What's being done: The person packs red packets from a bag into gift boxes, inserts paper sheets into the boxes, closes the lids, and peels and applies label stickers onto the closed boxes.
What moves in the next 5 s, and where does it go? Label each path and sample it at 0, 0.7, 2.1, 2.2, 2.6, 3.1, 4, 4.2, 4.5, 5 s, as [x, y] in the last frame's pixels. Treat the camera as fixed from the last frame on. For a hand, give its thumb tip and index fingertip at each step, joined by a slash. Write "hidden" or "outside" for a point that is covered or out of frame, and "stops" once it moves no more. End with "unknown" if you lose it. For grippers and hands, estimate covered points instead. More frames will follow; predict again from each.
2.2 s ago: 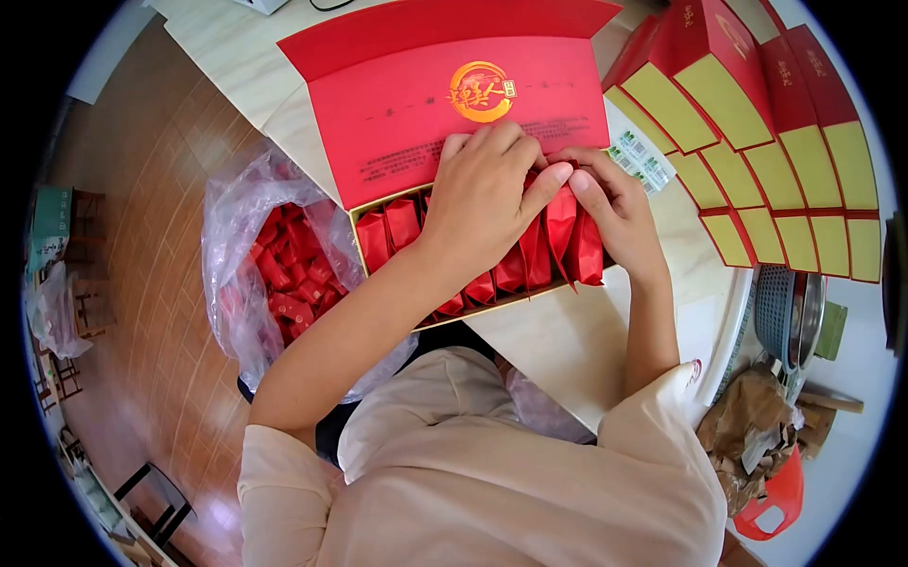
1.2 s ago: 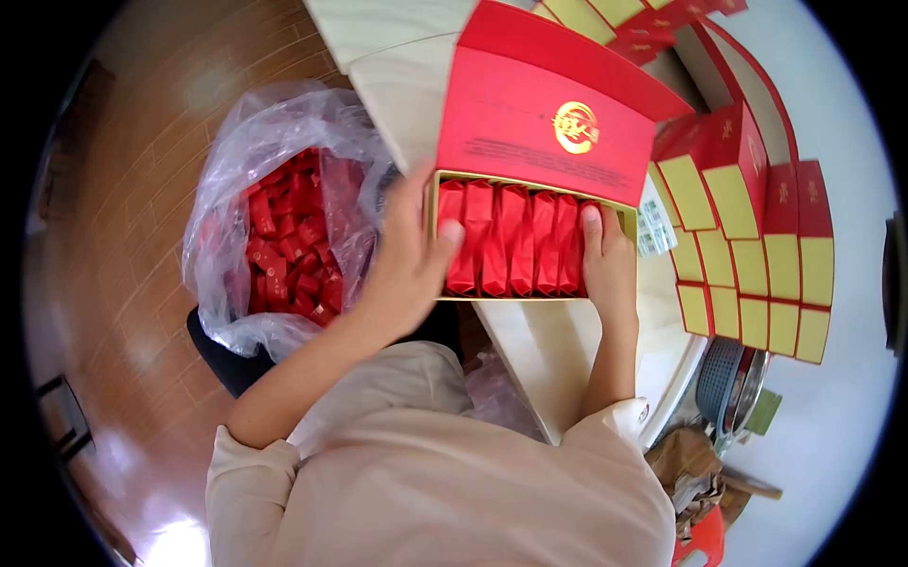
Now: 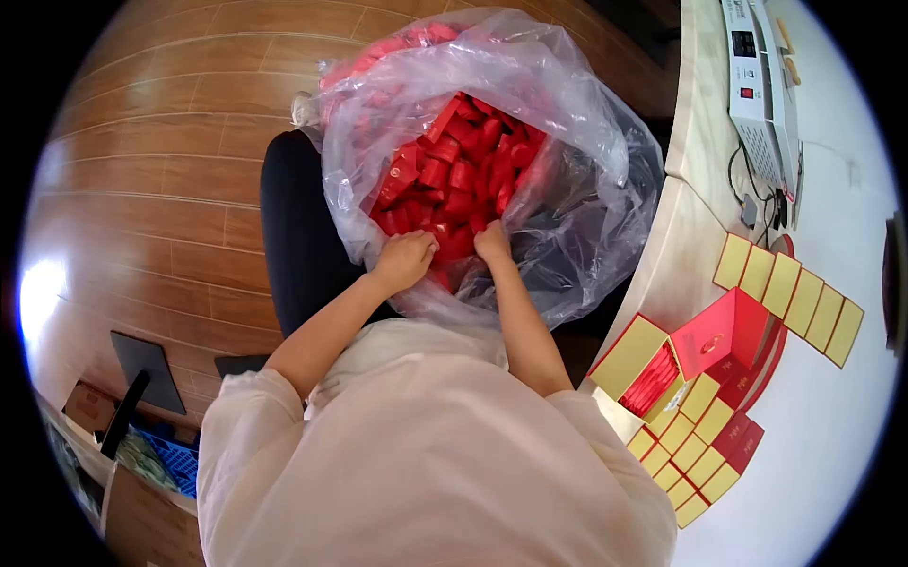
bunch of red foil packets: hidden hidden [391, 192] [396, 195] [410, 213] [405, 210] [408, 207] [407, 203] [426, 214] [492, 257]
left hand: [431, 247]/[429, 247] [437, 234]/[438, 236] [411, 182]/[390, 182] [417, 187]/[394, 184] [439, 211]/[408, 190] [432, 197]/[401, 186] [428, 195]/[400, 180] [427, 196]/[394, 177] [445, 212]/[413, 168] [544, 303]/[541, 218]
right hand: [477, 232]/[486, 226] [484, 194]/[515, 192] [458, 197]/[451, 189] [455, 207]/[450, 204] [466, 179]/[473, 166] [464, 210]/[478, 178] [514, 143]/[520, 144] [514, 150]/[517, 158] [467, 180]/[456, 196] [552, 282]/[570, 234]

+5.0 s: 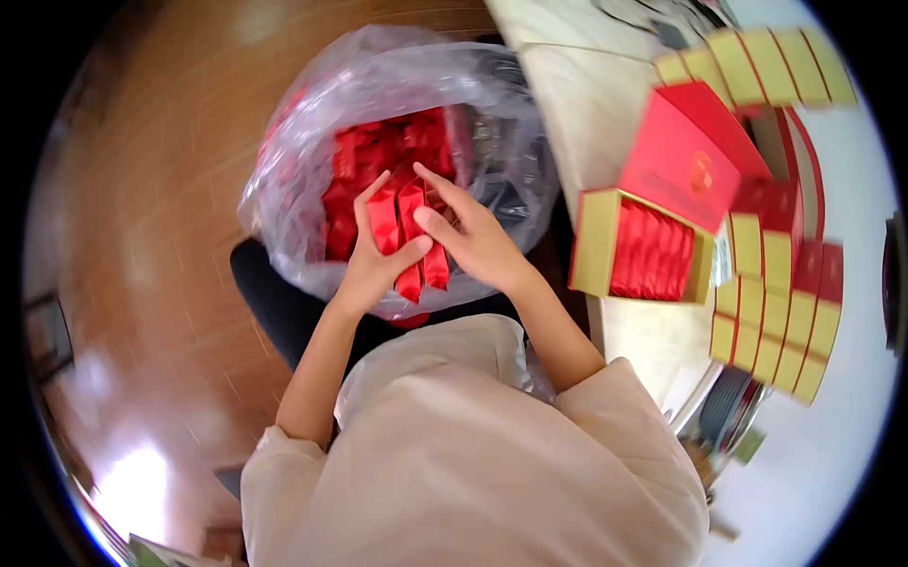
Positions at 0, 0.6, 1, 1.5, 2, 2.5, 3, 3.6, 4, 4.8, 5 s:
bunch of red foil packets: [407, 234] [745, 281] [709, 276] [686, 279] [693, 274] [690, 271] [689, 263] stops
bunch of red foil packets: hidden hidden hidden hidden hidden hidden hidden hidden hidden [342, 222] [347, 186]
left hand: [429, 240]/[387, 175] [765, 281]/[757, 223] [723, 263]/[715, 226] [721, 249]/[719, 232] [716, 233]/[717, 229] [695, 246]/[701, 241] [658, 222]/[673, 200] [641, 231]/[641, 188] [360, 213]/[357, 205] [308, 222]/[316, 222] [314, 208]/[316, 214]
right hand: [417, 217]/[420, 168] [769, 270]/[758, 245] [736, 258]/[725, 240] [707, 254]/[700, 257] [709, 252]/[714, 239] [696, 251]/[716, 238] [695, 232]/[711, 234] [687, 219]/[701, 210] [383, 170]/[385, 145] [343, 214]/[349, 203] [372, 167]/[381, 163]

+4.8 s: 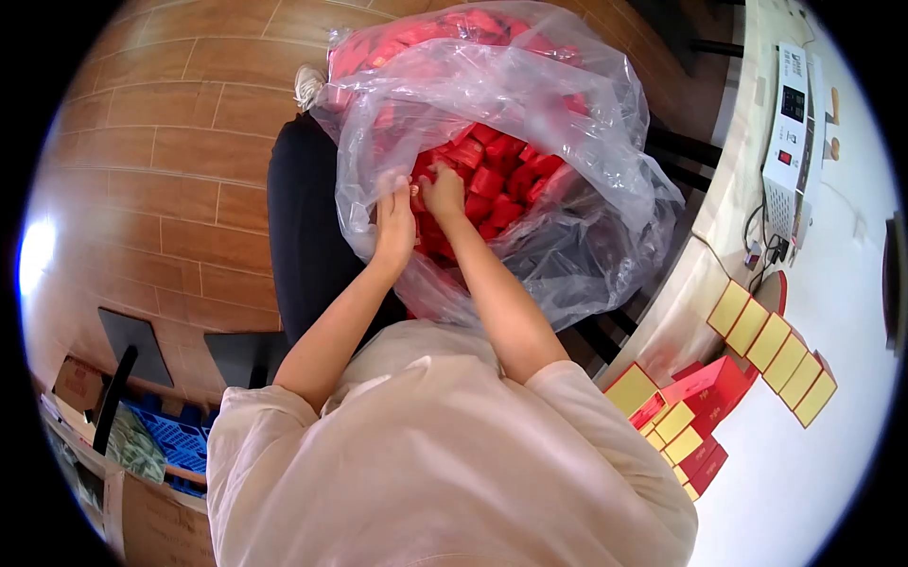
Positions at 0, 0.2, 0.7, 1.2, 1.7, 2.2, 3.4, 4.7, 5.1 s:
bunch of red foil packets: [421, 191] [467, 177] [494, 252] [547, 327] [540, 339] [538, 339] [676, 441] [654, 441] [643, 434]
left hand: [399, 180]/[395, 171] [425, 181]/[410, 174] [472, 215]/[472, 195] [575, 346]/[563, 283] [546, 361]/[558, 285] [582, 350]/[573, 288] [650, 418]/[652, 419] [666, 421]/[671, 421] [661, 423]/[668, 424]
right hand: [422, 177]/[433, 168] [501, 177]/[509, 178] [566, 295]/[573, 292] [574, 305]/[591, 285] [559, 348]/[582, 327] [620, 366]/[623, 338] [669, 434]/[690, 439] [673, 432]/[670, 426] [666, 411]/[670, 409]

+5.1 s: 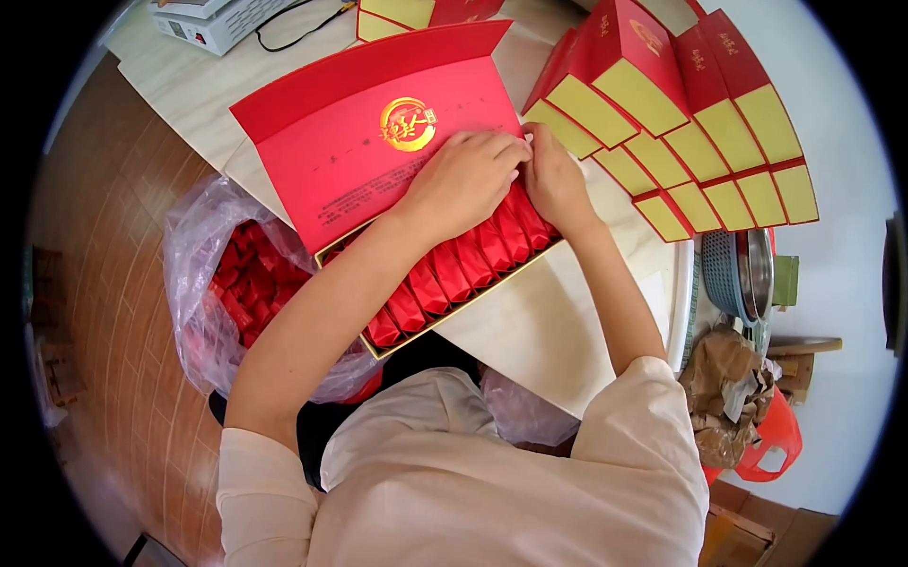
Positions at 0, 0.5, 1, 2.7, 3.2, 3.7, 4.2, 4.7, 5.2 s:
translucent paper sheet with red logo: [655, 342] [655, 342] [655, 342] [654, 336] [655, 336] [662, 342] [658, 330] [669, 325] [665, 320]
left hand: [510, 174]/[522, 154] [535, 227]/[544, 173] [528, 208]/[537, 183] unknown
right hand: [522, 147]/[527, 134] [631, 228]/[635, 224] [631, 362]/[660, 335] [645, 346]/[648, 342] [655, 338]/[655, 342] [653, 333]/[656, 343] [656, 318]/[660, 327] [663, 315]/[671, 314] [663, 312]/[675, 317]

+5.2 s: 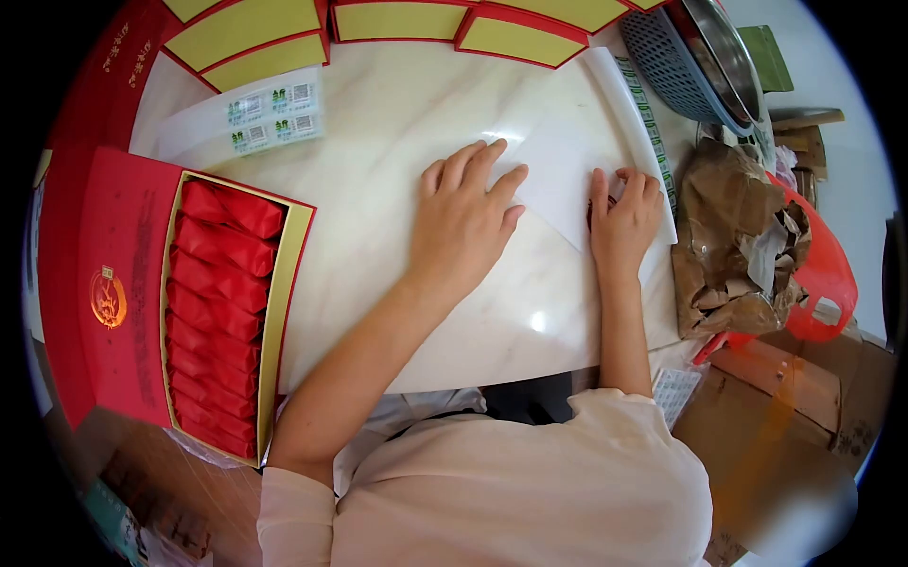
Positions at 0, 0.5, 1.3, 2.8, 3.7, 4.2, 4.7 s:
translucent paper sheet with red logo: [596, 201] [594, 211] [584, 215] [205, 349] hidden hidden hidden
white sheet of label stickers: [247, 120] [247, 120] [247, 120] [247, 120] [247, 120] [117, 83] [148, 262]
right hand: [598, 175]/[622, 174] [598, 174]/[621, 171] [617, 187]/[619, 185] [212, 203]/[202, 172] [231, 44]/[261, 35] [174, 104]/[198, 70] [103, 252]/[94, 219]

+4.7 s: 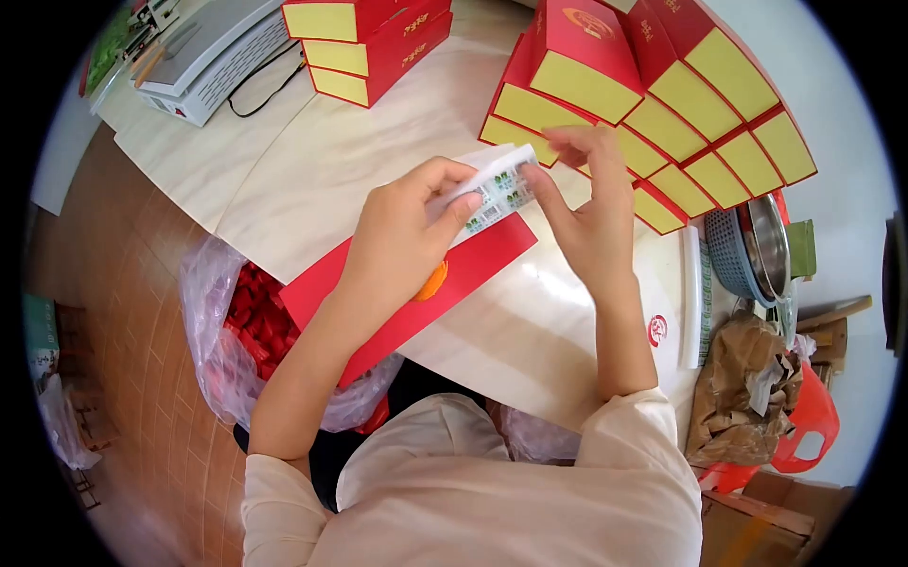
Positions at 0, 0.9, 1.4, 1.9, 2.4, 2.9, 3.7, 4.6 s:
white sheet of label stickers: [485, 190] [483, 208] [473, 222] [341, 166] [320, 202] stops
small green and white label sticker: hidden hidden [486, 208] [475, 198] [432, 212] [312, 320] stops
left hand: [473, 202]/[469, 183] [498, 184]/[496, 175] [466, 178]/[493, 158] [266, 164]/[269, 143] [254, 243]/[262, 226] [290, 327]/[312, 300] [298, 331]/[311, 303] [315, 333]/[313, 302]
right hand: [530, 164]/[545, 150] [514, 186]/[527, 170] [498, 198]/[510, 187] [504, 201]/[515, 190] [458, 211]/[461, 202] [319, 298]/[320, 289] [319, 311]/[316, 299] [322, 311]/[319, 303]

